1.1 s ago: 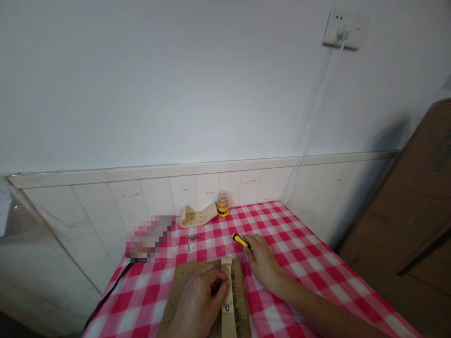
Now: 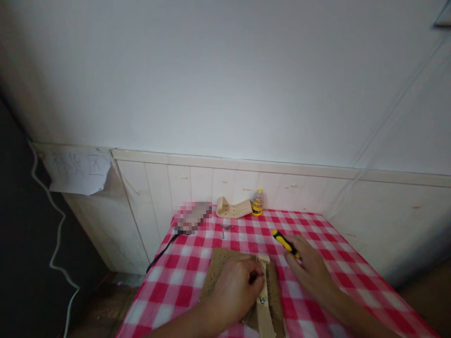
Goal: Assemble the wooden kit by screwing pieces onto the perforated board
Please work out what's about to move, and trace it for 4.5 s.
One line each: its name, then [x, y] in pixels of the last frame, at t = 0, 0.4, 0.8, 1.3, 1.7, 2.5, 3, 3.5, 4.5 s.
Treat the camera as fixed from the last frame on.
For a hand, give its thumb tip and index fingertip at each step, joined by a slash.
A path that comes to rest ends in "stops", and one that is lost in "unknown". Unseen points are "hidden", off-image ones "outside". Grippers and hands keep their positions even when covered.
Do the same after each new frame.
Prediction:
yellow and black screwdriver: [285, 243] [275, 244] [281, 237] [276, 248] [275, 251] [276, 252] [274, 254] stops
right hand: [285, 251]/[278, 244] [285, 252]/[274, 248] [279, 241]/[278, 239] [274, 256]/[281, 232] [274, 259]/[280, 236] [275, 257]/[279, 236] [276, 260]/[279, 238] [271, 261]/[275, 240] [276, 263]/[276, 240]

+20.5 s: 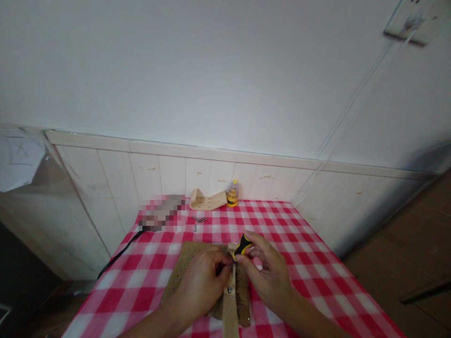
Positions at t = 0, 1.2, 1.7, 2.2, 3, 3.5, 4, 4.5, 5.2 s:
right hand: [242, 253]/[243, 232] [241, 255]/[242, 235] [244, 261]/[240, 241] [244, 257]/[244, 235] [242, 254]/[243, 235] [243, 259]/[240, 239] [240, 256]/[242, 236] [245, 257]/[244, 234] [248, 258]/[253, 237]

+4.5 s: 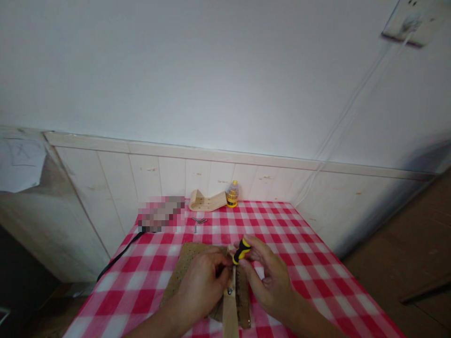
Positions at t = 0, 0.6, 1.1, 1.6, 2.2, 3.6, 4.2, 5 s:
yellow and black screwdriver: [241, 251] [245, 253] [261, 244] [257, 244] [250, 253] [241, 253] stops
brown perforated board: [206, 280] [206, 280] [210, 281] [210, 273] [210, 265] stops
narrow wooden piece with screws: [230, 292] [230, 292] [231, 290] [231, 286] [232, 281] stops
left hand: [226, 266]/[233, 276] [227, 266]/[233, 276] [217, 277]/[233, 268] unknown
right hand: [245, 258]/[244, 236] [248, 260]/[253, 239] [260, 253]/[271, 230] [255, 253]/[264, 230] [251, 264]/[260, 239] [242, 262]/[250, 241] [241, 263]/[247, 242] [241, 267]/[246, 242]

